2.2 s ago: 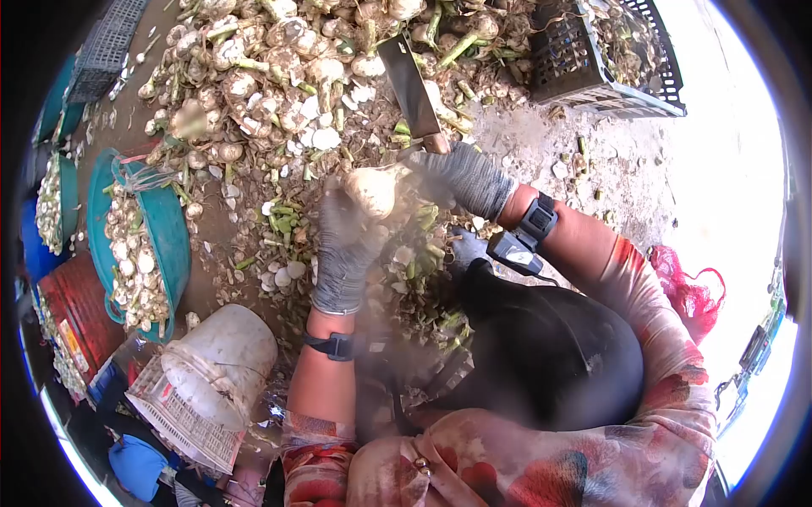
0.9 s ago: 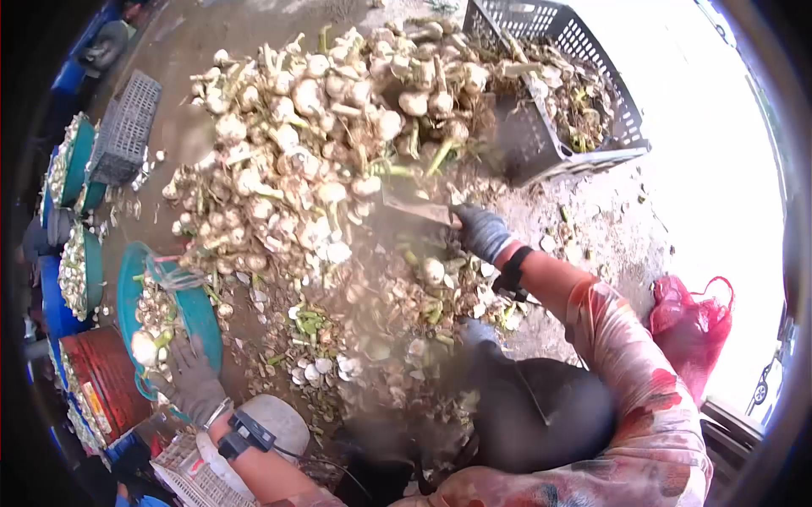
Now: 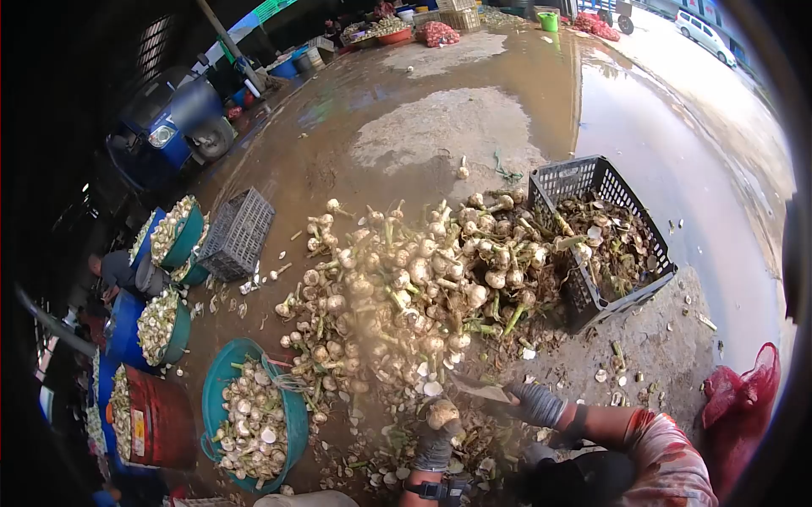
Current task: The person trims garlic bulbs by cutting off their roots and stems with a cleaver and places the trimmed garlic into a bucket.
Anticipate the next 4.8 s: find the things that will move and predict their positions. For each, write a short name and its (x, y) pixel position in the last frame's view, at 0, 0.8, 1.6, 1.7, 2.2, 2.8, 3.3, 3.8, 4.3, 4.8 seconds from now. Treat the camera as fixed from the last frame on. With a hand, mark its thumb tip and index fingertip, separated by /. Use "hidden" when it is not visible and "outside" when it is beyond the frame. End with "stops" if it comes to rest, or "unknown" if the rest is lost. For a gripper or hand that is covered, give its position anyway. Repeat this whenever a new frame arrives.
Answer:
cleaver: (482, 390) (453, 453) (458, 426) (459, 436) (454, 386) (489, 418) (506, 385) (488, 383) (460, 414) (452, 453)
garlic bulb: (443, 414) (460, 424) (472, 442) (471, 446) (474, 452) (466, 443) (385, 432) hidden hidden hidden
garlic bulb: (502, 403) (502, 403) (502, 403) (502, 403) (502, 403) (502, 403) (502, 403) (479, 417) (454, 431) (453, 427)
left hand: (453, 413)/(444, 397) (474, 437)/(456, 416) (478, 426)/(474, 414) (474, 432)/(472, 420) (480, 434)/(479, 423) (462, 438)/(472, 429) (380, 432)/(374, 418) (462, 419)/(456, 409) (469, 421)/(457, 401) (472, 439)/(450, 417)
right hand: (501, 407)/(501, 395) (502, 440)/(495, 432) (492, 440)/(490, 421) (497, 437)/(495, 420) (471, 429)/(472, 418) (518, 426)/(521, 420) (523, 406)/(534, 398) (495, 415)/(502, 402) (500, 419)/(496, 404) (503, 439)/(494, 430)

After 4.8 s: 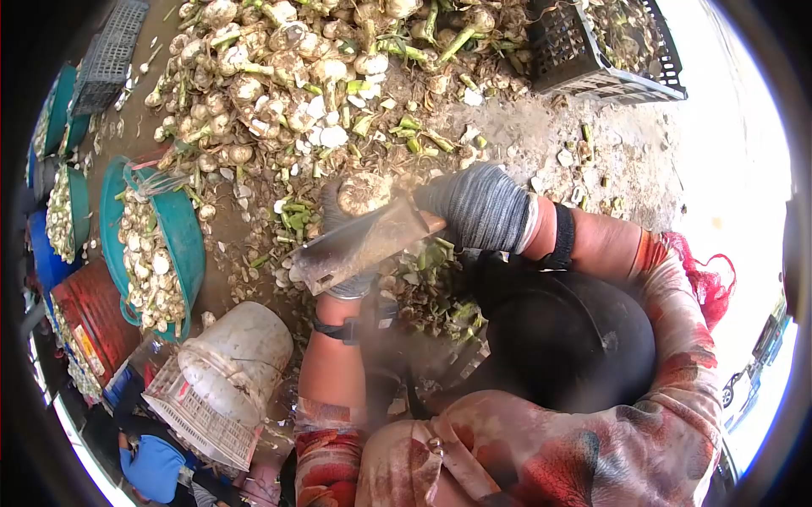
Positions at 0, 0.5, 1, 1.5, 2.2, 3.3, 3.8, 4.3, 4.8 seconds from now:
cleaver: (362, 245) (423, 112) (366, 208) (466, 104) (405, 53) (430, 112) (407, 198) (379, 220) (386, 132)
garlic bulb: (364, 195) (381, 214) (393, 227) (120, 295) hidden hidden hidden hidden hidden
garlic bulb: hidden hidden hidden hidden hidden (295, 155) (359, 235) (378, 248) (367, 233)
left hand: (392, 217)/(356, 179) (411, 228)/(369, 192) (404, 207)/(401, 192) (117, 280)/(108, 286) (220, 49)/(211, 61) (314, 163)/(293, 138) (345, 216)/(362, 198) (388, 239)/(380, 213) (400, 238)/(377, 207)
right hand: (443, 221)/(428, 204) (450, 154)/(461, 147) (425, 223)/(418, 188) (491, 140)/(506, 143) (430, 93)/(440, 97) (471, 150)/(477, 143) (460, 242)/(464, 213) (441, 236)/(443, 220) (404, 216)/(412, 217)

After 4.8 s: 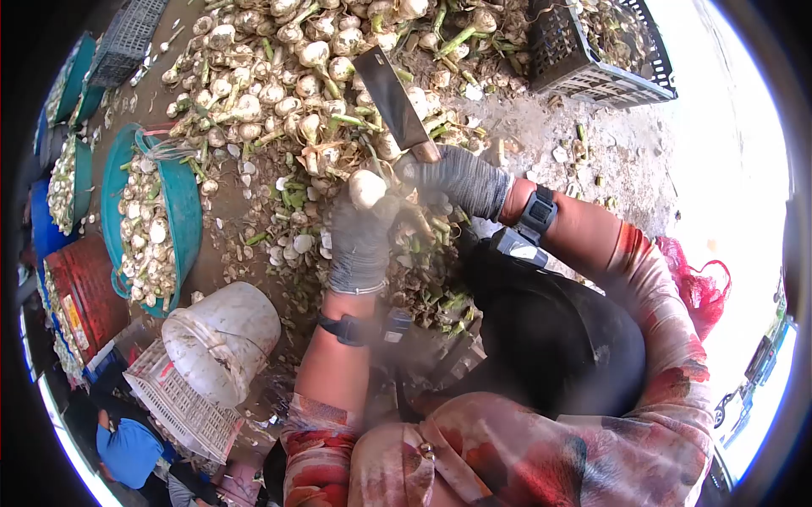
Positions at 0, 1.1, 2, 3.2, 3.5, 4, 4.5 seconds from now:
cleaver: (392, 100) (457, 124) (382, 138) (387, 114) (354, 187) (401, 132) (375, 142)
garlic bulb: (367, 189) (193, 232) hidden hidden hidden hidden hidden
garlic bulb: hidden hidden (310, 145) (385, 204) (392, 219) (405, 194) (367, 189)
left hand: (398, 192)/(378, 169) (220, 217)/(212, 204) (308, 164)/(300, 142) (422, 219)/(369, 169) (411, 207)/(407, 182) (395, 206)/(384, 187) (388, 194)/(394, 174)
right hand: (403, 175)/(410, 183) (488, 158)/(495, 141) (429, 172)/(438, 155) (425, 181)/(418, 176) (408, 235)/(393, 191) (434, 194)/(434, 167) (420, 186)/(431, 175)

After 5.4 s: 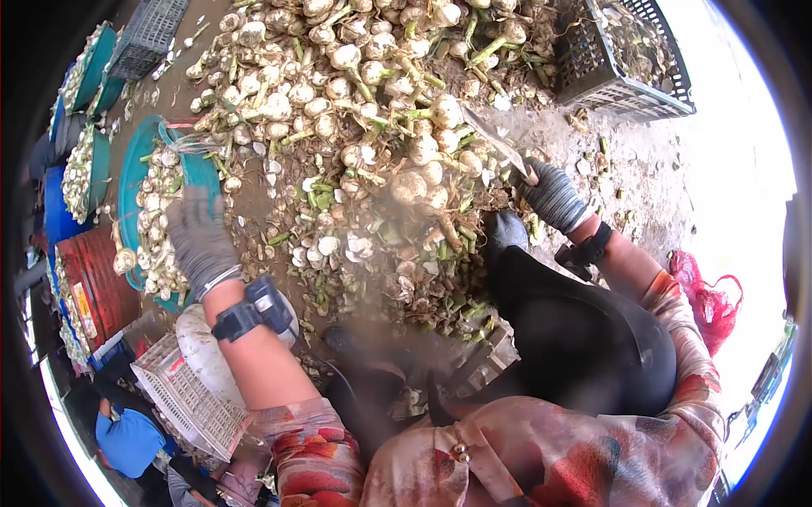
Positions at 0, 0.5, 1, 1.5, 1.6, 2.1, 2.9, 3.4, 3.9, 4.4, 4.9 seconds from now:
cleaver: (492, 139) (438, 174) (418, 116) (456, 109) (443, 143) (430, 226) (504, 140) (441, 171) (425, 214) (453, 105) (441, 188)
garlic bulb: hidden (372, 175) (429, 190) (434, 176) (423, 173) (419, 193) hidden hidden hidden hidden hidden
garlic bulb: hidden hidden hidden hidden hidden hidden hidden (349, 138) (415, 183) (462, 187) (421, 215)
left hand: (165, 211)/(180, 191) (376, 155)/(369, 141) (450, 205)/(433, 158) (462, 194)/(436, 152) (459, 192)/(435, 153) (435, 234)/(427, 203) (214, 174)/(208, 170) (365, 144)/(341, 118) (439, 213)/(425, 172) (484, 191)/(448, 141) (418, 199)/(416, 187)
right hand: (511, 179)/(520, 175) (482, 199)/(486, 186) (456, 189)/(459, 158) (464, 173)/(475, 183) (485, 184)/(492, 173) (498, 213)/(486, 197) (528, 174)/(538, 170) (492, 192)/(495, 179) (483, 214)/(477, 198) (466, 191)/(457, 174) (493, 200)/(501, 189)

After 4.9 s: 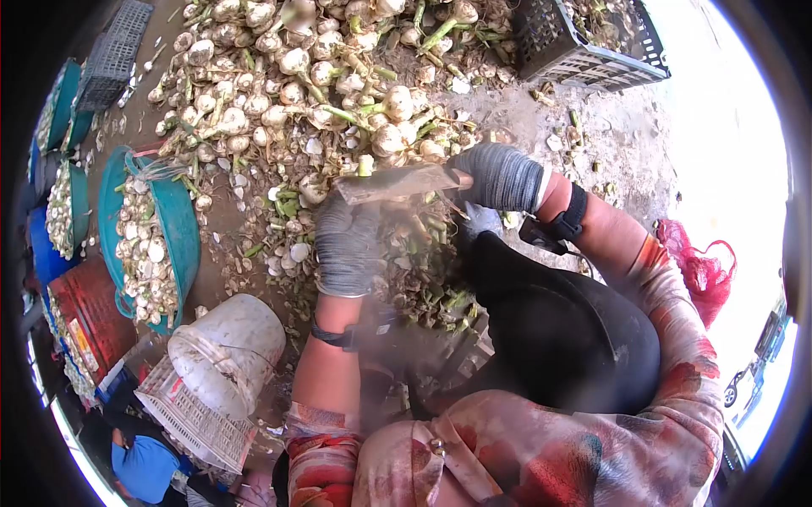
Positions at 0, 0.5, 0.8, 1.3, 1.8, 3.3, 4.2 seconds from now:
cleaver: (397, 184) (422, 143) (402, 189) (356, 138) (412, 99) (438, 119) (446, 121)
garlic bulb: (313, 189) (313, 189) (319, 198) (377, 195) (384, 157) hidden hidden
left hand: (370, 200)/(368, 188) (298, 190)/(285, 173) (326, 192)/(315, 178) (392, 200)/(376, 173) (415, 169)/(401, 145) (258, 225)/(246, 216) (297, 181)/(294, 177)
right hand: (452, 190)/(460, 178) (460, 177)/(468, 171) (450, 205)/(456, 191) (408, 196)/(412, 172) (416, 161)/(410, 183) (471, 154)/(476, 137) (473, 154)/(481, 142)

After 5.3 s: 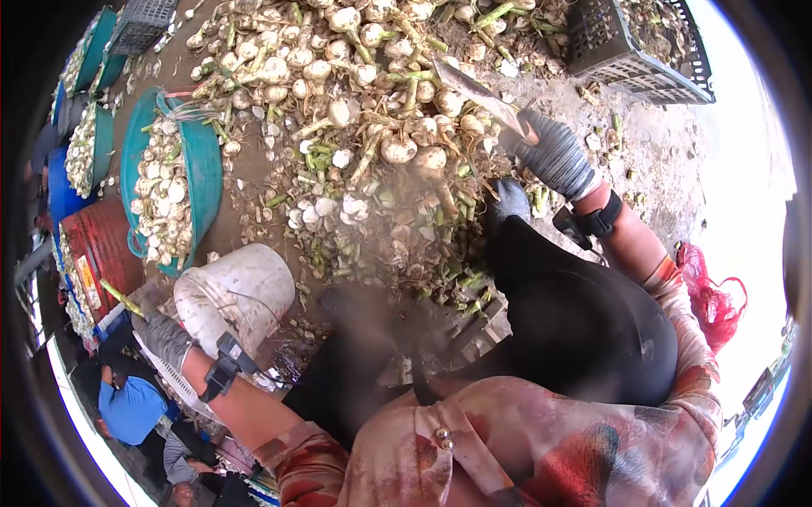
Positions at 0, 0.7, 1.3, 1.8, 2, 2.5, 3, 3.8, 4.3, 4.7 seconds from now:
cleaver: (480, 98) (444, 115) (405, 192) (471, 129) (424, 86) (401, 154) (492, 98) (380, 175) (420, 190) (432, 78)
garlic bulb: hidden (370, 132) (397, 166) (405, 185) (437, 164) (429, 181) hidden hidden hidden hidden
garlic bulb: hidden (325, 116) (325, 116) (325, 116) (325, 116) (325, 116) (325, 116) (365, 144) (402, 158) (435, 162)
left hand: (147, 284)/(147, 285) (364, 166)/(360, 149) (423, 192)/(406, 154) (436, 195)/(401, 154) (454, 181)/(413, 126) (421, 160)/(420, 146) (163, 229)/(170, 217) (379, 167)/(359, 133) (429, 188)/(410, 148) (453, 181)/(424, 131)
right hand: (503, 137)/(515, 126) (475, 158)/(479, 144) (465, 193)/(470, 176) (496, 158)/(503, 150) (454, 159)/(451, 150) (450, 188)/(448, 155) (509, 141)/(519, 140) (450, 178)/(444, 159) (480, 173)/(474, 160) (462, 147)/(453, 137)

